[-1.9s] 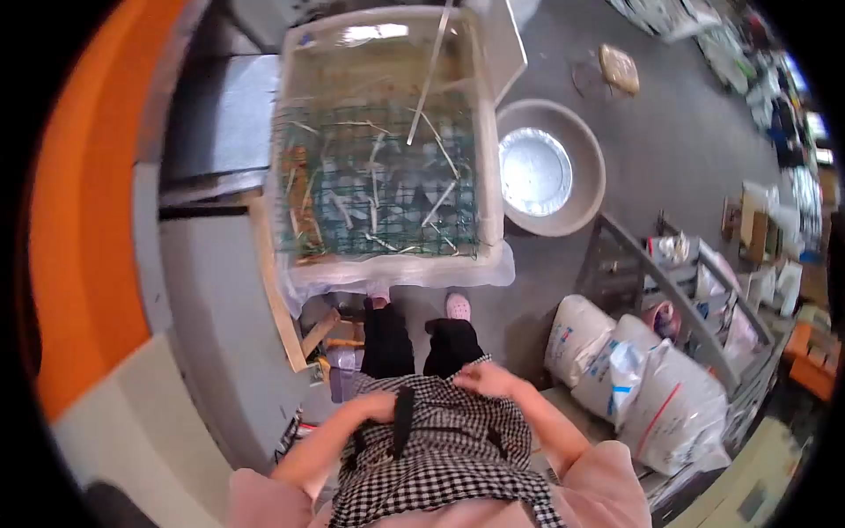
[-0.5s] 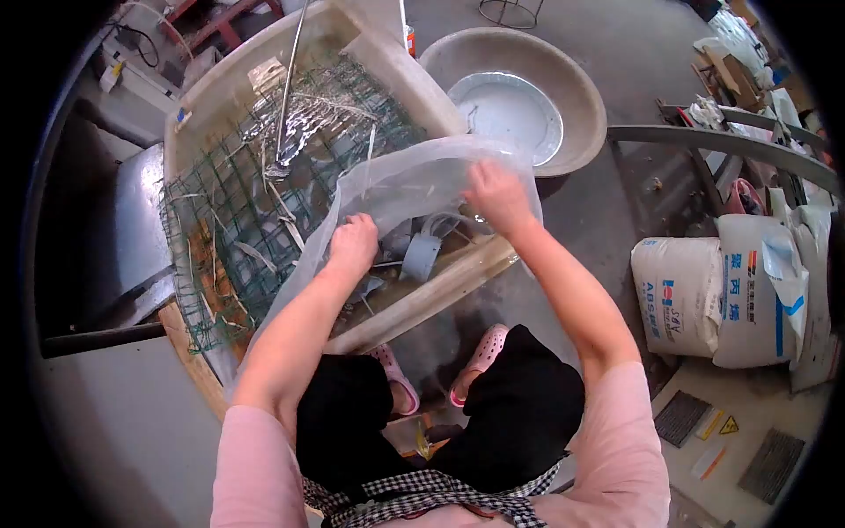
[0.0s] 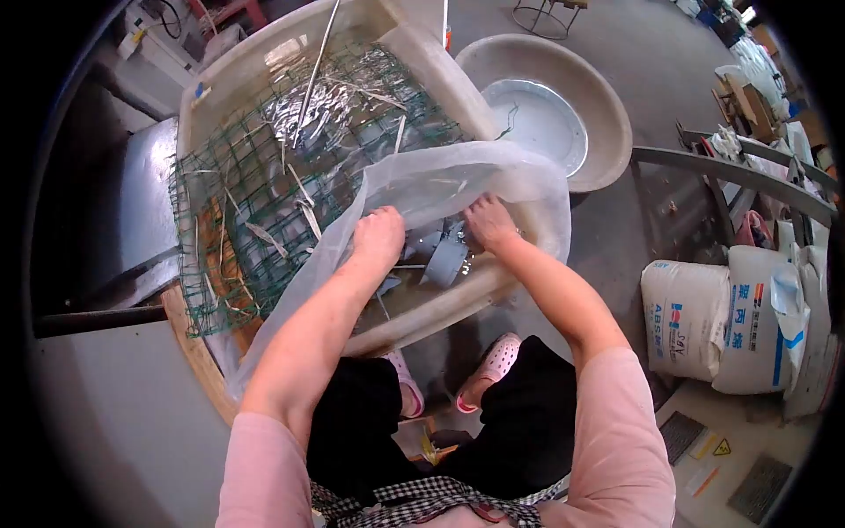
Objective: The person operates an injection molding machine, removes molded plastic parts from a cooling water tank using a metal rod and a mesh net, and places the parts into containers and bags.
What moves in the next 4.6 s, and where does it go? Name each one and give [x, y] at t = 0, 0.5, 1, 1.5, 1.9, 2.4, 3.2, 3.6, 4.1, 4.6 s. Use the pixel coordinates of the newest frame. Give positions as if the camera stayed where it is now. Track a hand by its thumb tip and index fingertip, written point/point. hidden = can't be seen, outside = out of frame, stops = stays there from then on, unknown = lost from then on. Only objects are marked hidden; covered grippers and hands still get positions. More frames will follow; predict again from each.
white mesh net: [422, 182] [418, 178] [414, 178] [412, 188] [438, 182] [411, 188] [415, 185] [415, 187] [411, 184] [400, 181]
bunch of gray molded parts: [446, 256] [435, 259] [431, 246] [474, 214] [573, 59] [545, 125] stops
gray molded ring with handle: hidden hidden hidden [419, 249] [419, 249] [419, 249] [480, 242] [534, 177] [588, 88] [513, 133]
right hand: [472, 221]/[465, 204] [469, 235]/[454, 216] [471, 225]/[468, 204] [524, 207]/[522, 187] [578, 95]/[571, 97] [484, 191]/[483, 173] [513, 245]/[488, 227] [547, 196]/[556, 167] [585, 95]/[579, 96] [386, 290]/[370, 251]

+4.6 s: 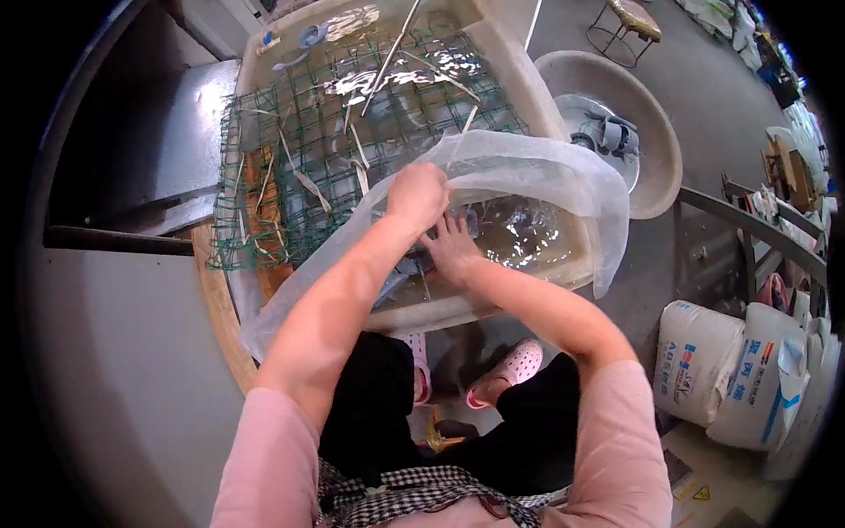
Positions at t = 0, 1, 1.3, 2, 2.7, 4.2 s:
white mesh net: [469, 161] [468, 160] [469, 166] [454, 178] [451, 168] [477, 167]
bunch of gray molded parts: [425, 255] [467, 247] [507, 243] [563, 151] [609, 140] [609, 140]
gray molded ring with handle: hidden hidden [408, 258] [408, 258] [408, 258] [549, 238]
left hand: [451, 190]/[440, 188] [444, 185]/[435, 182] [449, 188]/[433, 187] [447, 195]/[426, 199] [445, 198]/[430, 193] [446, 189]/[428, 190]
right hand: [429, 265]/[423, 223] [500, 247]/[477, 227] [544, 242]/[524, 222] [613, 153]/[600, 143] [446, 228]/[446, 208] [565, 222]/[553, 226]

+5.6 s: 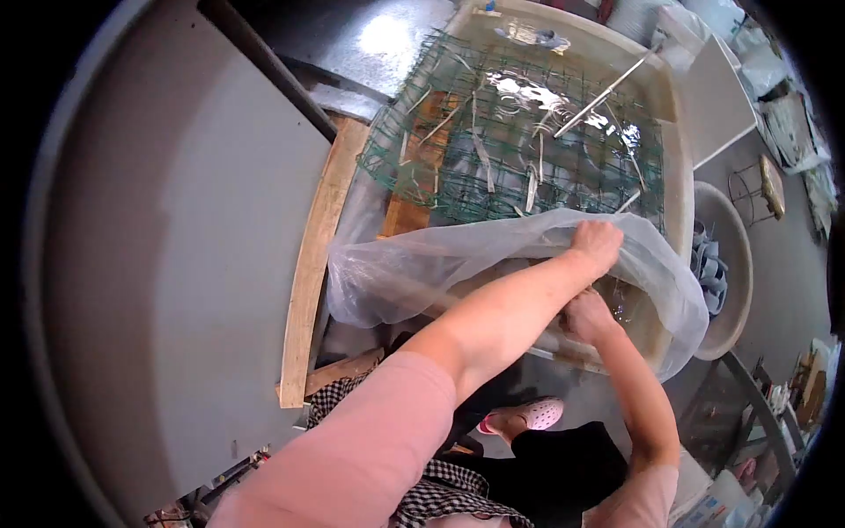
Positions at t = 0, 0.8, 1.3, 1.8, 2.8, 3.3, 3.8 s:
white mesh net: [528, 238] [599, 265] [545, 253] [551, 238] [552, 236] stops
bunch of gray molded parts: hidden hidden hidden [438, 250] [431, 254] [421, 251] [411, 251]
left hand: [609, 243]/[606, 243] [505, 275]/[526, 256] [441, 243]/[448, 224] [423, 233]/[423, 223] [419, 227]/[418, 214] stops
right hand: [564, 320]/[555, 295] [689, 318]/[679, 327] [676, 264]/[678, 252] [432, 267]/[469, 231] [450, 254]/[452, 239] [443, 252]/[444, 238] [434, 212]/[443, 193]

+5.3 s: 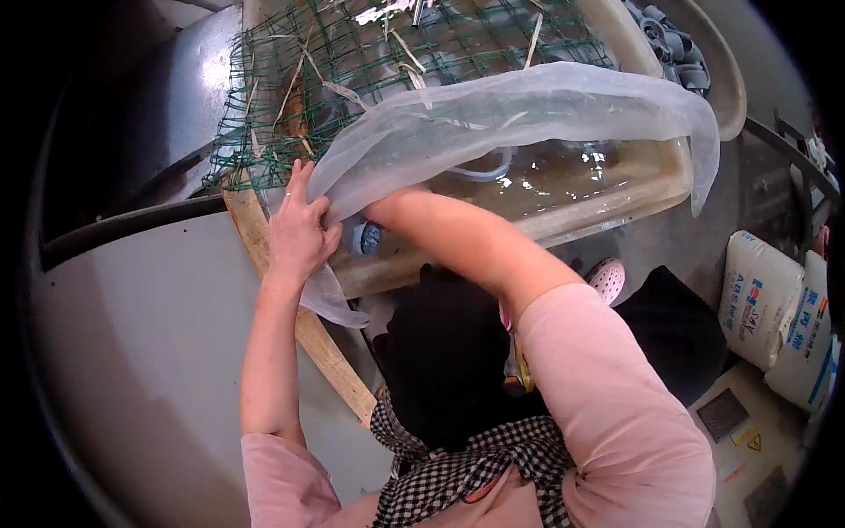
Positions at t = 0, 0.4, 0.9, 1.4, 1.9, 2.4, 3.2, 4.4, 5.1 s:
white mesh net: [482, 112] [477, 116] [485, 108] [521, 92] [498, 103] [528, 98] [533, 96] [528, 99] [522, 93]
bunch of gray molded parts: [367, 236] [382, 224] [469, 194] [584, 167] [623, 122] [727, 32] [708, 59] hidden hidden
gray molded ring with handle: hidden hidden hidden hidden hidden hidden hidden [540, 143] [553, 124]
left hand: [330, 224]/[320, 217] [331, 224]/[320, 214] [345, 224]/[332, 210] [354, 221]/[342, 210] [354, 219]/[343, 205] [349, 218]/[339, 206] [338, 217]/[331, 204] [338, 217]/[331, 204] [343, 216]/[340, 201]
right hand: [347, 195]/[332, 162] [403, 199]/[377, 166] [516, 172]/[486, 142] [641, 152]/[599, 123] [678, 143]/[663, 133] [751, 61]/[730, 50] [595, 169]/[577, 128] [628, 170]/[600, 162] [682, 165]/[676, 126]

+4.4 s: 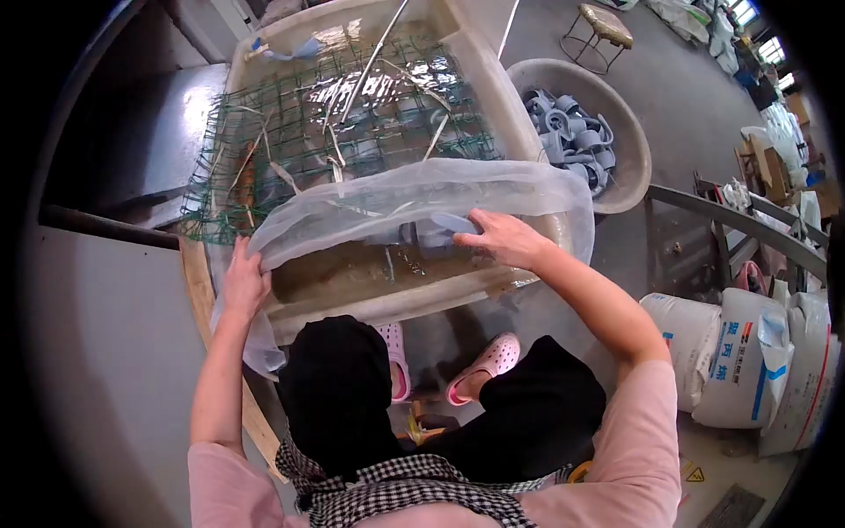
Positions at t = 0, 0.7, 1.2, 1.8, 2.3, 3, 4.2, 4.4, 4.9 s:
white mesh net: [412, 194] [407, 189] [418, 192] [404, 198] [396, 199] [415, 191] [382, 203] [384, 199] [396, 194]
gray molded ring with handle: [438, 232] [446, 215] [602, 65] [575, 87] stops
gray molded ring with handle: hidden [496, 235] [468, 246] [459, 249] [449, 249] [467, 242] hidden hidden hidden
gray molded ring with handle: [385, 238] [385, 238] [385, 238] [385, 238] [385, 238] [385, 238] [354, 261] [360, 255] [426, 244]
right hand: [483, 245]/[456, 240] [524, 233]/[507, 201] [631, 123]/[648, 116] [505, 250]/[502, 243] [492, 239]/[502, 227] [503, 253]/[521, 210] [382, 265]/[368, 256] [394, 249]/[395, 245] [443, 237]/[415, 226]

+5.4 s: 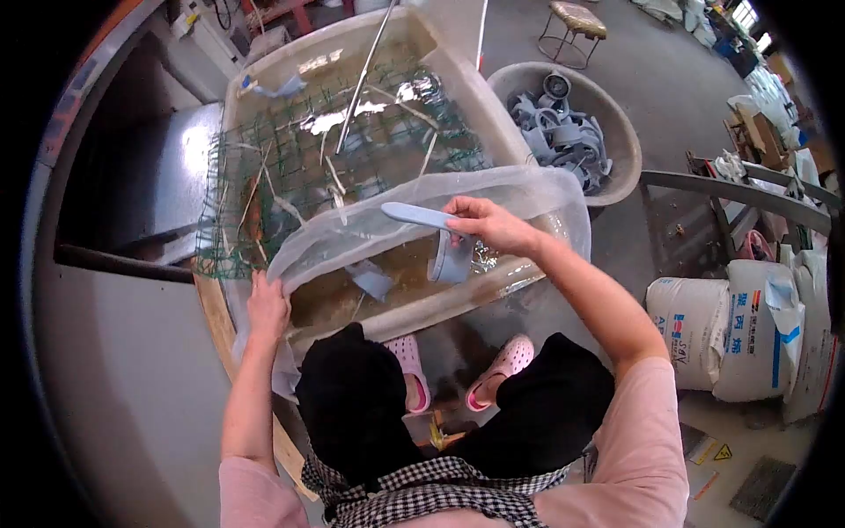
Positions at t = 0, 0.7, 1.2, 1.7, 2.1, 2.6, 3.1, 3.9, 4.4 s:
white mesh net: [403, 214] [404, 216] [417, 212] [413, 209] [409, 208] [432, 209] [407, 215] [378, 223] [374, 223]
gray molded ring with handle: [449, 251] [521, 163] [532, 145] [543, 153] [570, 174] [623, 219] [617, 233] [540, 237] [540, 237]
right hand: [448, 230]/[442, 226] [575, 153]/[578, 157] [571, 168]/[562, 172] [580, 185]/[567, 184] [599, 204]/[581, 209] [631, 243]/[624, 244] [633, 244]/[622, 247] [374, 241]/[400, 219] [375, 263]/[374, 239]

